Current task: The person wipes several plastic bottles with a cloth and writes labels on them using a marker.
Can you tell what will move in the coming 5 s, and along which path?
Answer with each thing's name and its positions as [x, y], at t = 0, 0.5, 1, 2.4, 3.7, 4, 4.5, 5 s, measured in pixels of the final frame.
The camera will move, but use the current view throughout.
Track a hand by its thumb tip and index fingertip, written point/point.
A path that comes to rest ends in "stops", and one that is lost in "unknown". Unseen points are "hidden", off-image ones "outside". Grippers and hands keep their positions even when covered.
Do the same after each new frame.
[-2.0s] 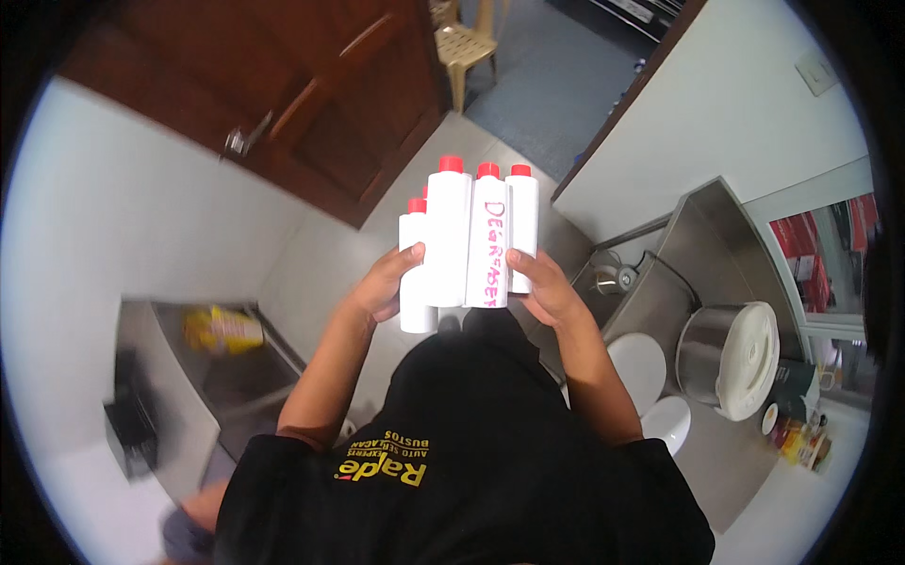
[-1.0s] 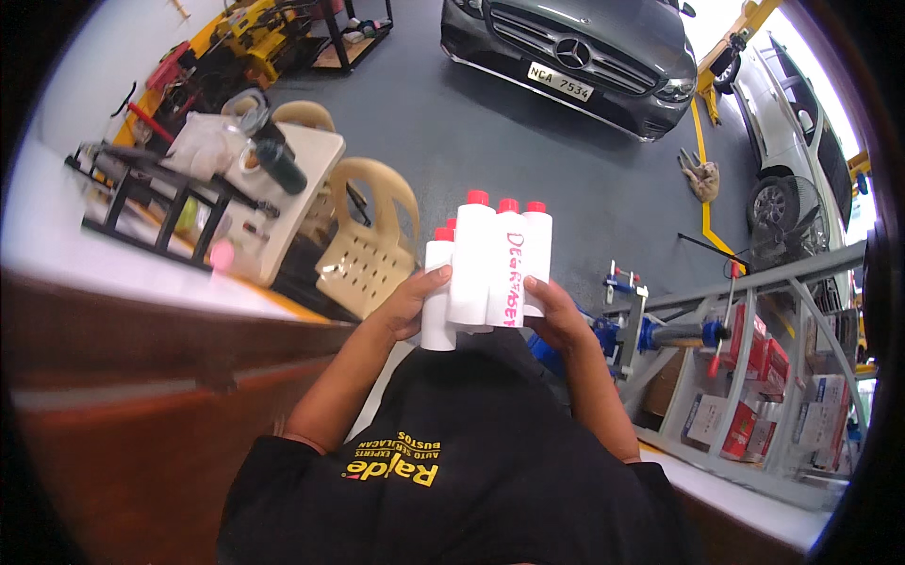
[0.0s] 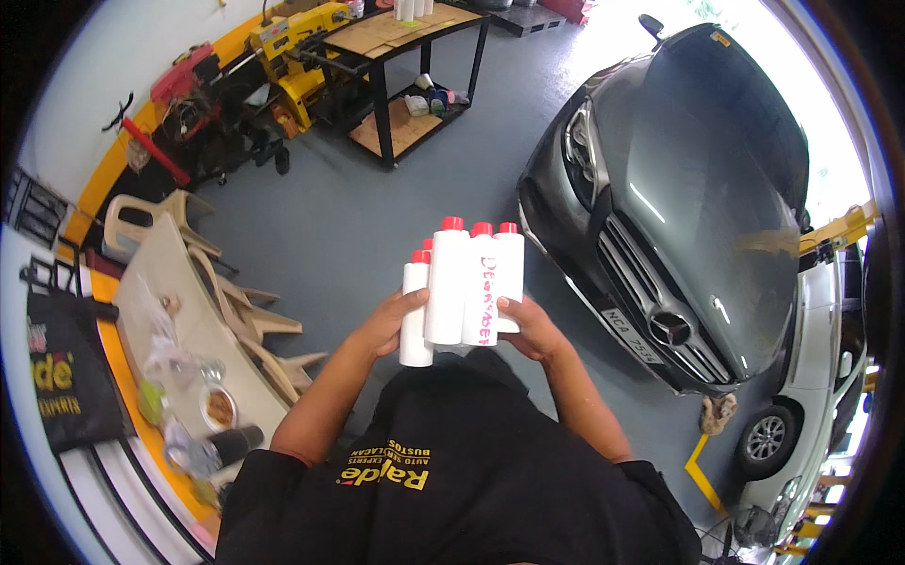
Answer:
bunch of white bottles with red caps: [462, 288] [430, 84] [394, 24] [382, 18] stops
white bottle with red cap: hidden hidden hidden [400, 40] [384, 26] stops
white red-capped bottle with green lettering: hidden hidden hidden [428, 33] [413, 8] stops
left hand: [427, 290]/[441, 284] [406, 89]/[414, 99] [380, 27]/[382, 31] [391, 45]/[392, 39] [392, 34]/[379, 36] [396, 36]/[382, 36] [375, 49]/[373, 52] [380, 64]/[376, 63]
right hand: [500, 299]/[482, 287] [453, 79]/[444, 87] [411, 22]/[401, 28] [414, 34]/[404, 28] [416, 12]/[407, 4] [415, 15]/[408, 8] [426, 7]/[425, 6] [437, 7]/[447, 6]

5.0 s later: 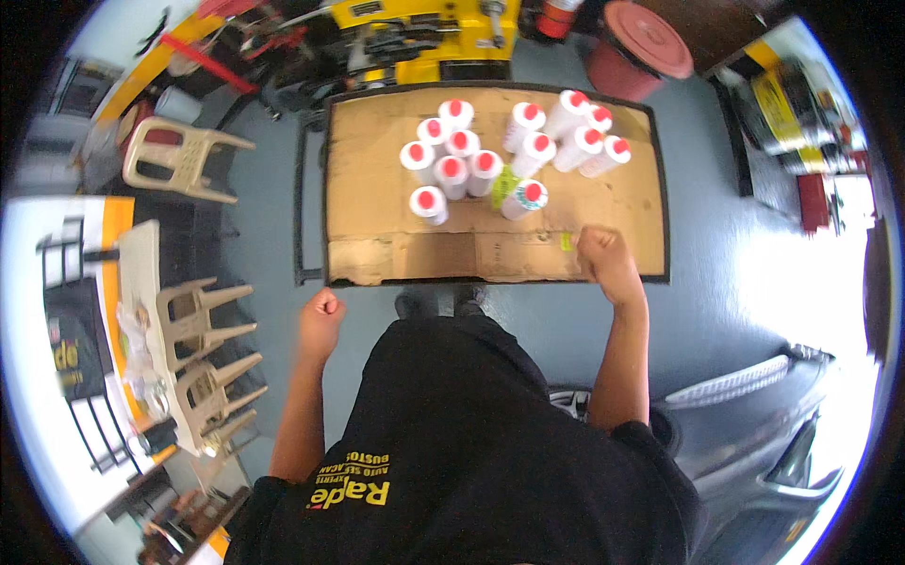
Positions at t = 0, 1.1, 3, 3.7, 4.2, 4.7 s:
left hand: [344, 302]/[325, 312] [400, 411]/[413, 410] [374, 520]/[374, 515] outside outside outside
right hand: [575, 237]/[593, 258] [476, 286]/[477, 285] [250, 457]/[250, 455] [254, 469]/[259, 469] [216, 476]/[219, 479] [216, 475]/[218, 473]

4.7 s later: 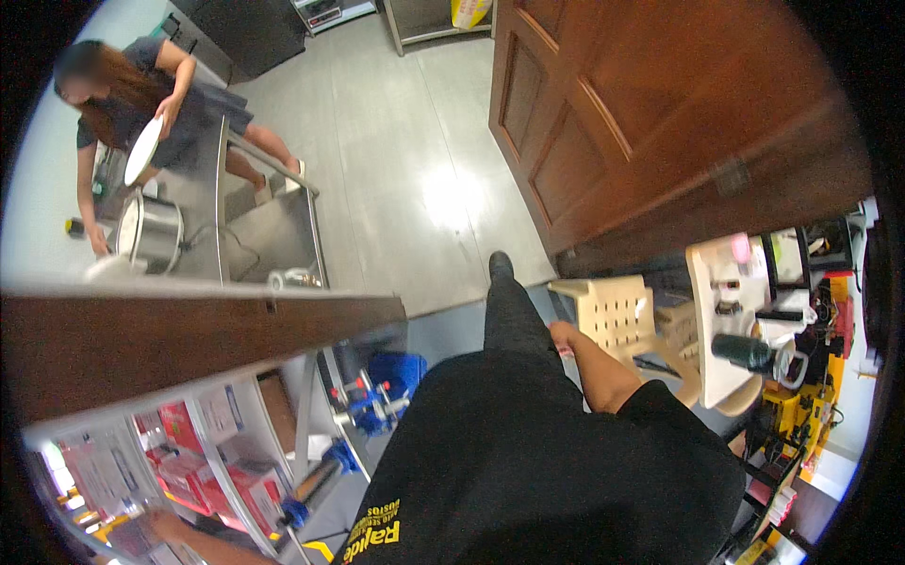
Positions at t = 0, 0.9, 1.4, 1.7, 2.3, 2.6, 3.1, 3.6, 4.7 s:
off-white cloth: hidden hidden [103, 163] [103, 163] [103, 163] [103, 163] [103, 163] [104, 165] [218, 28]
pink paint marker: hidden hidden [281, 77] [309, 114] [215, 44] [189, 63] [215, 53] [196, 65] [193, 104]
left hand: [155, 505]/[153, 510] [349, 218]/[351, 219] [278, 68]/[279, 71] [302, 110]/[306, 115] [205, 61]/[206, 63] [175, 74]/[174, 77] [108, 168]/[106, 172] [100, 177]/[99, 179] [223, 30]/[229, 33]
right hand: [545, 342]/[543, 342] [424, 97]/[429, 103] [437, 50]/[437, 56] [359, 22]/[355, 29] [215, 44]/[213, 48] [189, 63]/[190, 67] [214, 55]/[219, 53] [195, 67]/[198, 67] [197, 103]/[199, 103]

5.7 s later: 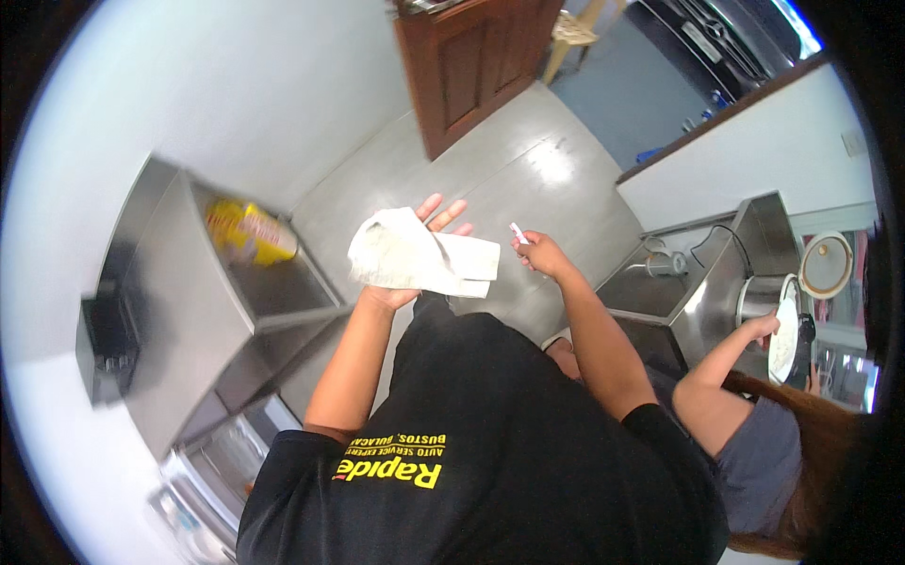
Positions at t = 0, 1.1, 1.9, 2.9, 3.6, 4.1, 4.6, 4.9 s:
off-white cloth: [417, 257] outside outside outside outside outside outside outside
pink paint marker: [523, 239] [668, 91] [687, 38] outside outside outside stops
left hand: [393, 210]/[437, 195] [656, 4]/[660, 6] outside outside outside outside outside outside
right hand: [514, 246]/[514, 247] [666, 85]/[666, 92] [680, 33]/[681, 36] outside outside outside stops

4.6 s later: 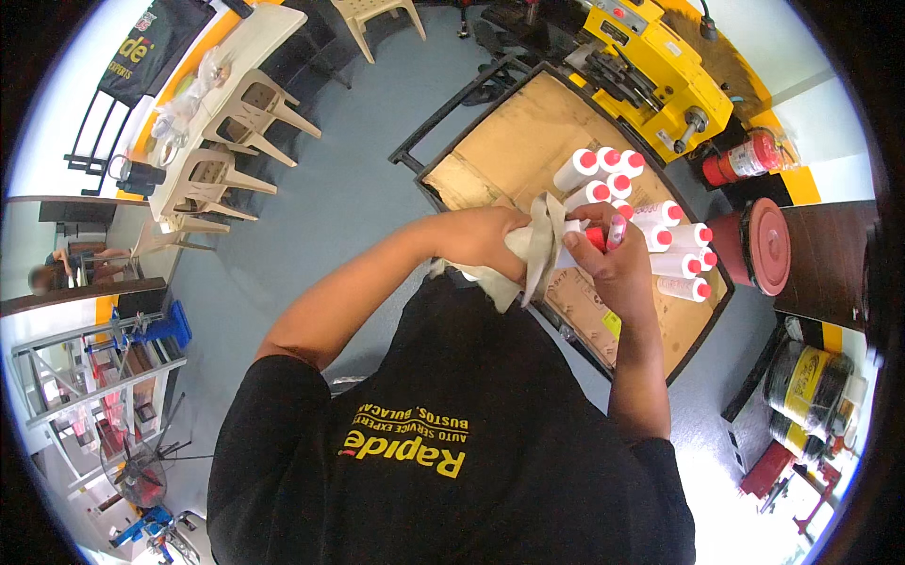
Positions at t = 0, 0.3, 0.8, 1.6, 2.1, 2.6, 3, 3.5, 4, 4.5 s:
white bottle with red cap: [549, 243] [521, 221] [460, 121] [447, 99] [478, 113] [536, 222] [531, 372] [551, 377] [581, 383] [502, 234]
off-white cloth: [529, 251] [486, 247] [521, 154] [426, 123] [426, 135] stops
pink paint marker: [617, 232] [614, 218] [566, 141] [592, 207] [585, 228] [580, 290] [517, 406] [554, 401] [601, 394] [570, 317]
left hand: [520, 282]/[530, 244] [473, 263]/[498, 245] [512, 201]/[520, 163] [424, 148]/[433, 116] [436, 145]/[448, 126] [500, 246]/[529, 206] [392, 247]/[392, 247] [406, 309]/[409, 320] [433, 277]/[431, 263] [457, 260]/[475, 224]
right hand: [571, 236]/[577, 225] [562, 224]/[566, 205] [528, 141]/[538, 140] [592, 158]/[589, 165] [589, 185]/[585, 182] [569, 253]/[570, 243] [526, 388]/[517, 385] [493, 408]/[483, 406] [574, 408]/[579, 383] [581, 280]/[566, 262]

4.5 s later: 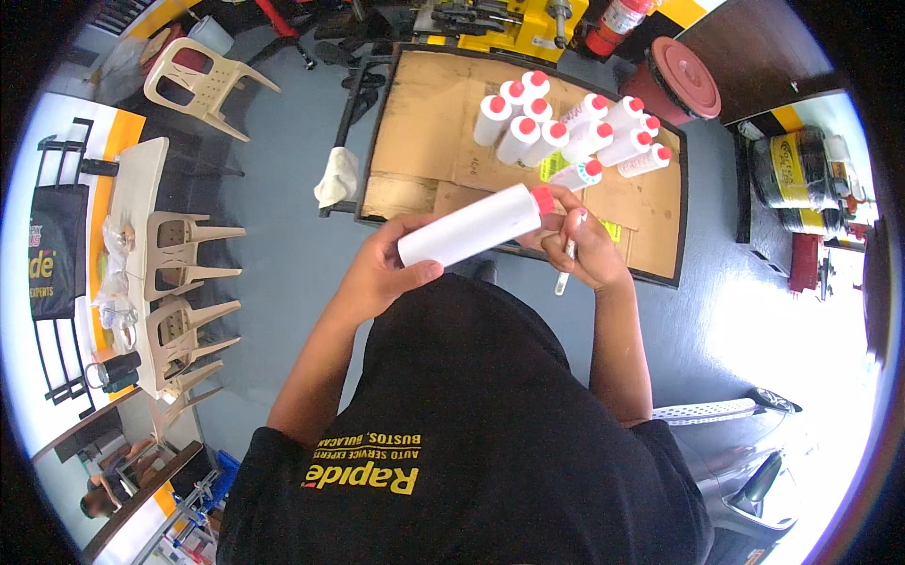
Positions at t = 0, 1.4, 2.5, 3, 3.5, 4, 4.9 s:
white bottle with red cap: [472, 227] [188, 134] [334, 203] [331, 201] [328, 204] [330, 203] [325, 209]
pink paint marker: [570, 254] [452, 236] [342, 214] [329, 230] [336, 245] [337, 248] [366, 225]
left hand: [442, 273]/[435, 229] [168, 176]/[184, 175] [324, 248]/[308, 183] [319, 251]/[304, 184] [316, 253]/[299, 186] stops
right hand: [559, 217]/[535, 209] [447, 260]/[454, 253] [297, 208]/[321, 204] [283, 224]/[306, 217] [288, 226]/[312, 225] [295, 223]/[319, 225] [312, 207]/[343, 213]

